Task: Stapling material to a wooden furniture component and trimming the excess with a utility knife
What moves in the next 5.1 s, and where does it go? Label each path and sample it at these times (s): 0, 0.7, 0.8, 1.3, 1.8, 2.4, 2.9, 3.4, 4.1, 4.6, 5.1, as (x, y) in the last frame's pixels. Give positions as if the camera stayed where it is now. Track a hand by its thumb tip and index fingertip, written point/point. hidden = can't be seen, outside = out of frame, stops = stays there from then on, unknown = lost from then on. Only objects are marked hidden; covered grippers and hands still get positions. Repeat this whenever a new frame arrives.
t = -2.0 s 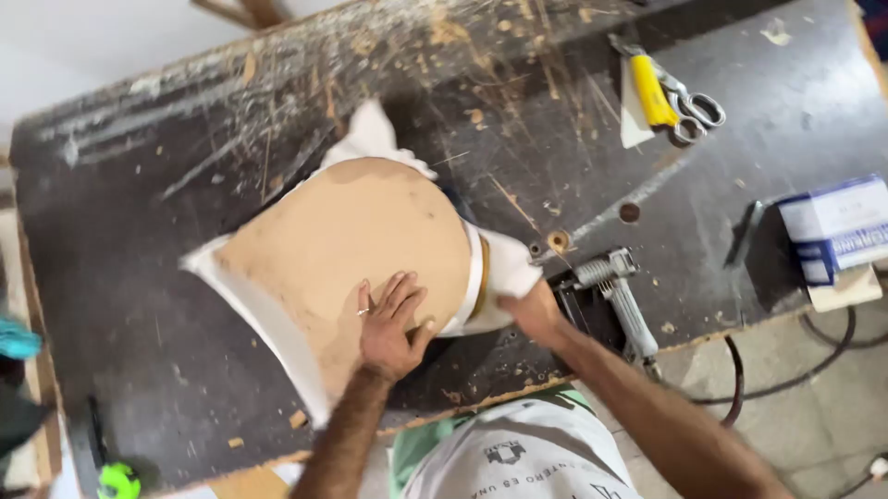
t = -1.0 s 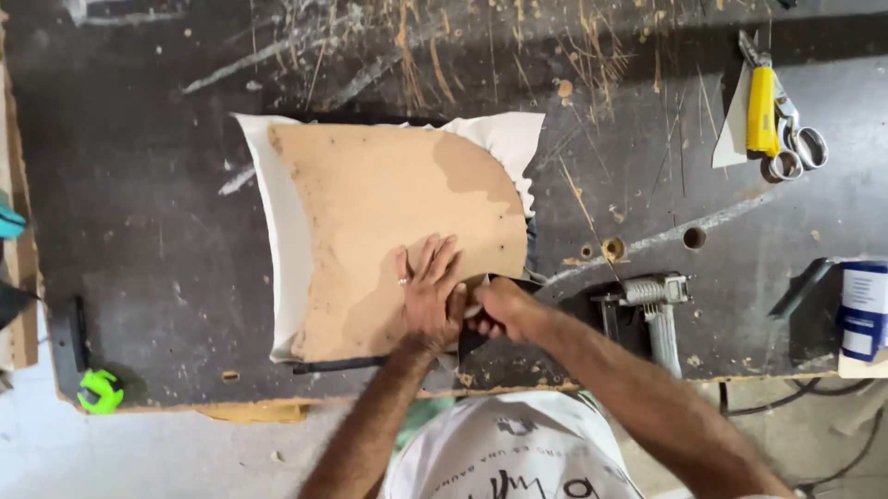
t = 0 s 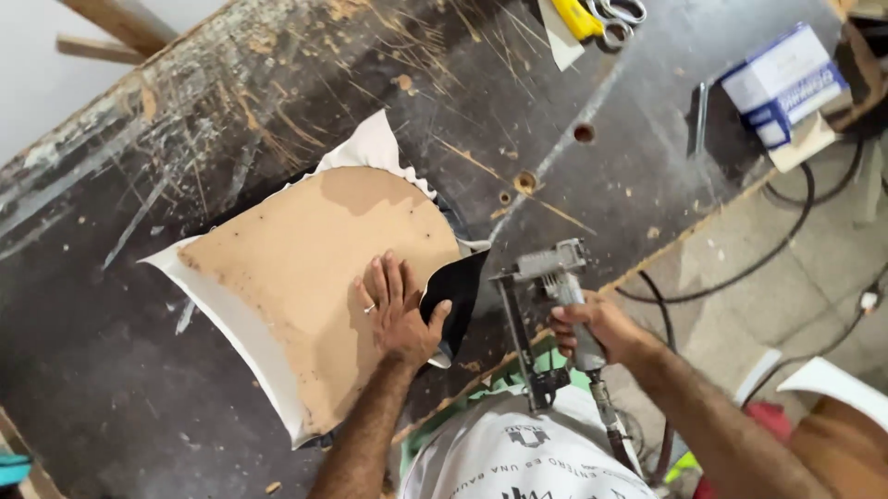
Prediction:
wooden seat panel with black vinyl cover: (322, 284) (323, 270) (322, 272) (326, 276) (327, 271) (339, 264) (329, 278) (327, 292) (347, 297) (345, 290) (349, 287)
silver pneumatic staple gun: (552, 305) (502, 353) (504, 359) (499, 360) (497, 358) (526, 345) (588, 239) stops
left hand: (452, 304)/(406, 264) (448, 300)/(405, 258) (446, 300)/(406, 258) (447, 302)/(404, 259) (449, 300)/(403, 259) (448, 302)/(405, 260) (447, 303)/(402, 262) (449, 302)/(416, 278) (459, 332)/(454, 333) (464, 319)/(449, 332) (467, 318)/(430, 303)
right hand: (553, 313)/(557, 312) (506, 350)/(507, 349) (508, 354)/(511, 355) (501, 358)/(504, 357) (497, 354)/(498, 353) (531, 336)/(529, 334) (544, 289)/(555, 258) (459, 322)/(432, 274) (464, 323)/(437, 274) (468, 322)/(437, 273) (460, 322)/(437, 276)

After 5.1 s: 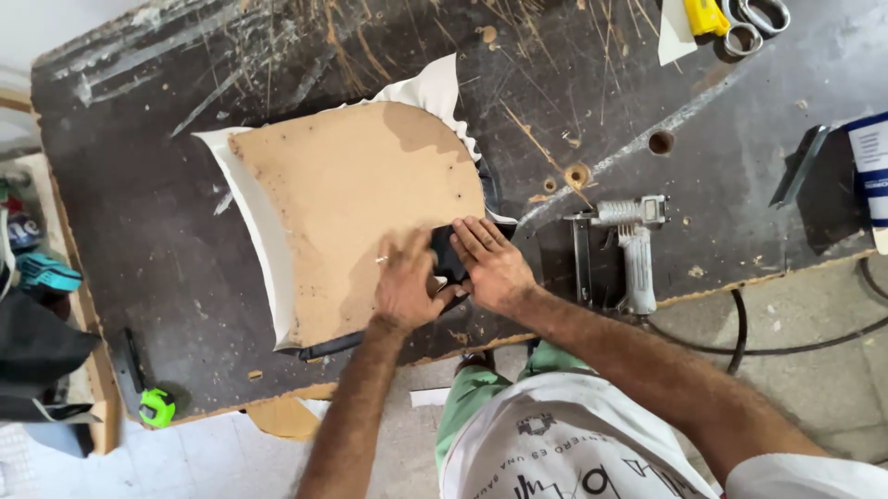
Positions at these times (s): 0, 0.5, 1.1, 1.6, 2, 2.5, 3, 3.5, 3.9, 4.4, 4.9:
wooden seat panel with black vinyl cover: (364, 219) (364, 210) (343, 208) (344, 207) (345, 202) (352, 208) (351, 216) (372, 216) (364, 206) (374, 200) (361, 193)
silver pneumatic staple gun: (622, 247) (619, 245) (527, 338) (486, 348) (480, 340) (594, 265) (616, 239) stops
left hand: (465, 287)/(434, 260) (463, 282)/(454, 237) (458, 280)/(451, 240) (455, 275)/(452, 237) (453, 270)/(453, 235) (453, 273)/(450, 237) (451, 278)/(451, 242) (433, 304)/(446, 273) (460, 323)/(427, 259) (464, 321)/(432, 262) (461, 314)/(423, 259)
right hand: (460, 289)/(451, 237) (606, 248)/(657, 215) (535, 331)/(532, 332) (493, 338)/(494, 341) (490, 334)/(492, 340) (599, 264)/(616, 265) (492, 257)/(491, 210) (468, 266)/(484, 259) (461, 313)/(469, 304) (475, 313)/(483, 301) (425, 302)/(454, 302)

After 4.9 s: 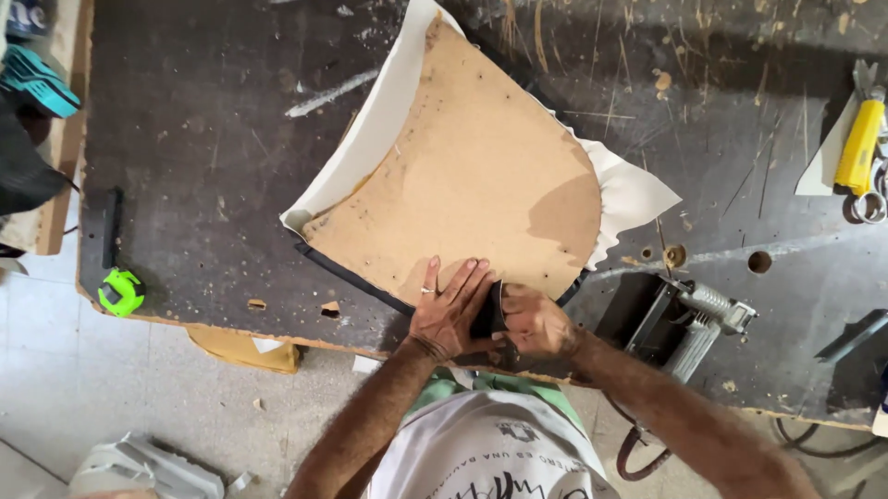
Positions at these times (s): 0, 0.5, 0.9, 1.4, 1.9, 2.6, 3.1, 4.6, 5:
wooden seat panel with black vinyl cover: (465, 180) (465, 187) (470, 190) (469, 198) (474, 198) (469, 205) (462, 213) (474, 193) (483, 201)
silver pneumatic staple gun: (691, 335) (691, 335) (678, 330) (548, 408) (497, 395) (475, 400) (519, 416) (731, 318) (697, 320)
left hand: (502, 340)/(495, 275) (503, 332)/(500, 280) (498, 333)/(495, 277) (503, 334)/(494, 273) (502, 336)/(499, 276) (485, 327)/(497, 285) (494, 330)/(499, 285) (519, 312)/(510, 264) (519, 317)/(525, 269)
right hand: (493, 325)/(520, 336) (484, 324)/(509, 327) (662, 337)/(708, 347) (547, 406)/(541, 406) (497, 385)/(497, 383) (477, 386)/(475, 379) (525, 399)/(520, 396) (607, 289)/(615, 294) (676, 346)/(704, 335)

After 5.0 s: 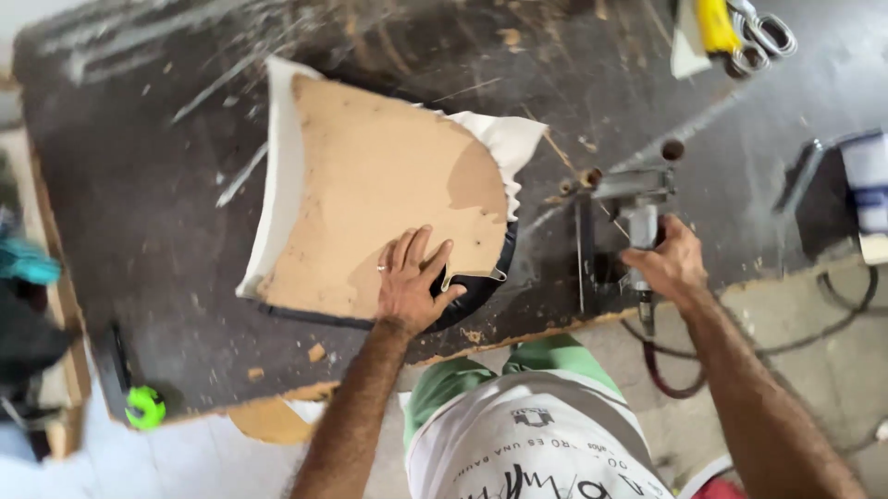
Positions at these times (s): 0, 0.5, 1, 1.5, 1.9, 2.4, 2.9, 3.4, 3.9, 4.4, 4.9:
wooden seat panel with black vinyl cover: (388, 201) (378, 211) (374, 209) (374, 220) (385, 218) (388, 206) (366, 200) (359, 201) (359, 200) (364, 201) (374, 218)
silver pneumatic staple gun: (627, 225) (511, 359) (480, 366) (557, 339) (596, 278) (547, 334) (510, 339) (504, 353) (489, 355) (535, 347) (619, 232)
left hand: (466, 288)/(451, 243) (464, 285)/(452, 239) (462, 282)/(451, 239) (458, 285)/(471, 262) (485, 284)/(464, 287) (474, 275)/(462, 290) (471, 275)/(459, 285) (471, 276)/(459, 285) (472, 277)/(459, 285) (472, 276)/(458, 285) (491, 291)/(472, 250)
right hand: (628, 256)/(652, 236) (521, 353)/(513, 352) (489, 353)/(480, 350) (566, 326)/(556, 324) (602, 270)/(616, 267) (521, 333)/(548, 342) (510, 318)/(517, 347) (503, 335)/(516, 358) (490, 333)/(489, 357) (530, 322)/(528, 342) (544, 276)/(546, 272)

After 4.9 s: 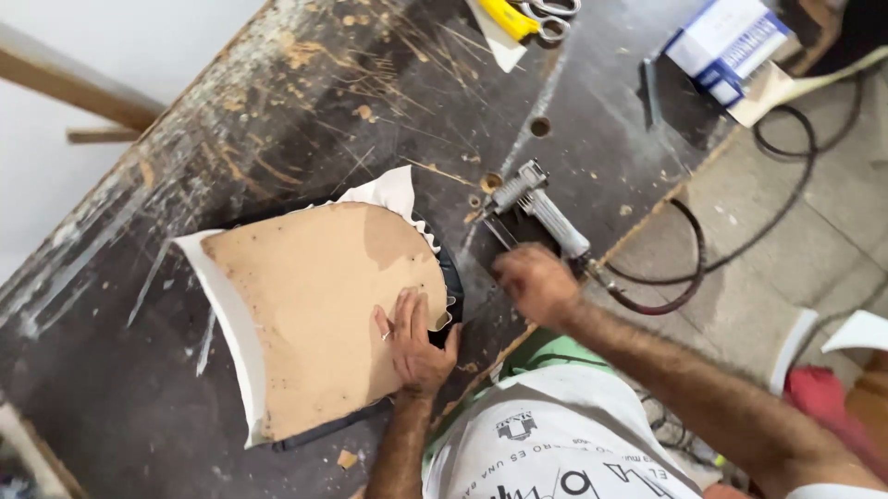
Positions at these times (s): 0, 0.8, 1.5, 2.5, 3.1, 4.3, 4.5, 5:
wooden seat panel with black vinyl cover: (326, 316) (337, 301) (333, 301) (327, 299) (326, 298) (341, 301) (357, 314) (331, 306)
silver pneumatic staple gun: (534, 219) (534, 219) (533, 273) (511, 323) (510, 341) (543, 208) hidden hidden
left hand: (462, 321)/(425, 296) (466, 293)/(414, 279) (440, 290)/(413, 277) (441, 290)/(415, 276) (441, 289)/(416, 276) (310, 403)/(261, 435) (351, 427)/(325, 471) (450, 352)/(401, 323)
right hand: (500, 283)/(499, 279) (485, 243)/(487, 232) (537, 257)/(533, 279) (519, 306)/(510, 311) (517, 325)/(510, 329) (491, 283)/(494, 278) (437, 279)/(455, 272) unknown

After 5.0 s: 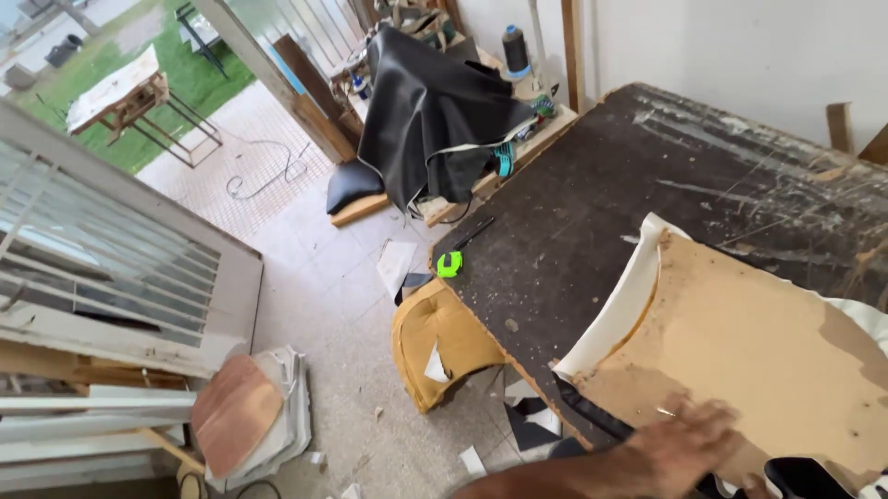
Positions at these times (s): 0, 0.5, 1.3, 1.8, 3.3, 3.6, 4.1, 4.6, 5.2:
wooden seat panel with black vinyl cover: (749, 360) (731, 354) (736, 367) (744, 356) (751, 351) (746, 354) (749, 359) (726, 364) (688, 366)
left hand: (707, 492)/(740, 437) (669, 386)/(711, 406) outside/(792, 459) (764, 490)/(785, 455) (758, 488)/(770, 452) (751, 476)/(766, 449) (758, 463)/(768, 450) (748, 448)/(756, 465) (580, 369)/(567, 367)

